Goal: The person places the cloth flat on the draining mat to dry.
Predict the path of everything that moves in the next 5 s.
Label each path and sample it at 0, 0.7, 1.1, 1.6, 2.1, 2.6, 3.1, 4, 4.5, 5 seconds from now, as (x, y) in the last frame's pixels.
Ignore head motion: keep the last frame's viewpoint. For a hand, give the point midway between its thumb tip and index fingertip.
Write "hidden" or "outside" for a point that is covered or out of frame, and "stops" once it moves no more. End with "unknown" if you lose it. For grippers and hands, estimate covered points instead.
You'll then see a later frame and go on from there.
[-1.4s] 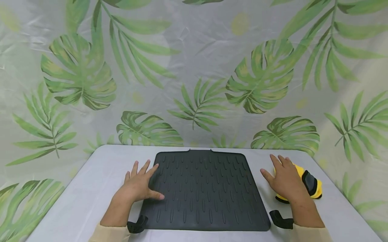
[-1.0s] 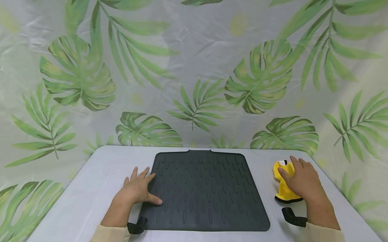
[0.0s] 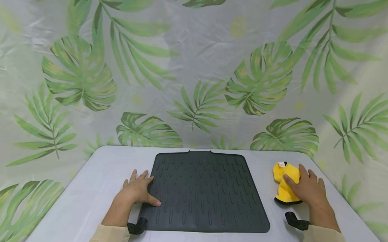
yellow cloth with black trim: (291, 180) (286, 180) (285, 179) (283, 176) (282, 174) (285, 167) (283, 161) (252, 164) (242, 167) (231, 169)
right hand: (295, 168) (288, 175) (288, 177) (288, 174) (289, 171) (291, 163) (290, 155) (265, 157) (257, 159) (248, 161)

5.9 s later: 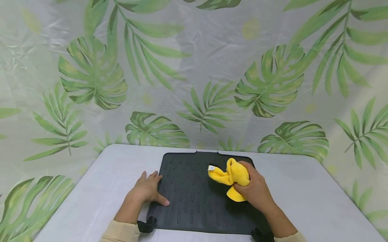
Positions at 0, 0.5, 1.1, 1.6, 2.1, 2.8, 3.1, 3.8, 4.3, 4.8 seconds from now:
yellow cloth with black trim: (233, 177) (221, 180) (215, 185) stops
right hand: (237, 173) (227, 175) (223, 177) (226, 175) (221, 177) (219, 180) (221, 178) (230, 172) (236, 167) (229, 168)

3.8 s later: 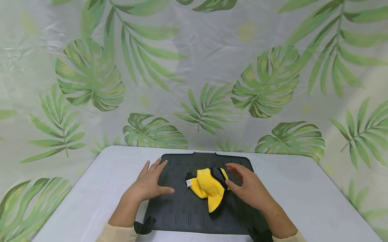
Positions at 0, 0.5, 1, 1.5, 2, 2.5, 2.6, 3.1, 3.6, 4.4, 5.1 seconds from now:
right hand: (227, 172) (233, 167) (226, 168) (219, 177) (225, 185) (218, 186) (216, 185) (209, 185) (207, 202) (216, 195) (218, 175)

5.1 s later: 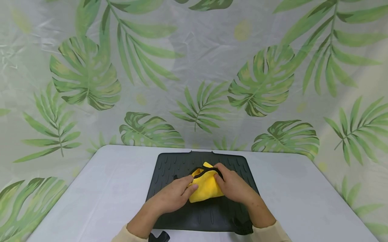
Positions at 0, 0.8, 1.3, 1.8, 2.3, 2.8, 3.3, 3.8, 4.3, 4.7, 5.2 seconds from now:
yellow cloth with black trim: (205, 184) (204, 190) (208, 185) (208, 177) (209, 171) (203, 183) (199, 192) (201, 176) (201, 181) (200, 175) (200, 181)
left hand: (199, 188) (197, 180) (192, 185) (174, 172) (168, 164) (167, 167) (171, 178) (172, 160) (166, 189) (170, 171) (170, 183)
right hand: (215, 173) (216, 177) (224, 170) (245, 158) (251, 156) (241, 156) (234, 181) (240, 164) (243, 190) (236, 168) (239, 179)

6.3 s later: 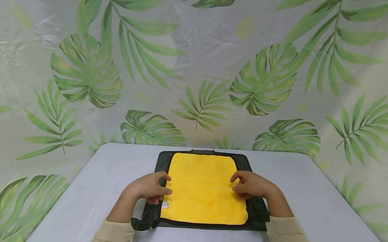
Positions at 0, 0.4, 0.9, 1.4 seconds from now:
left hand: (176, 187) (175, 202) (178, 209) (176, 209)
right hand: (234, 186) (239, 193) (246, 193) (249, 191)

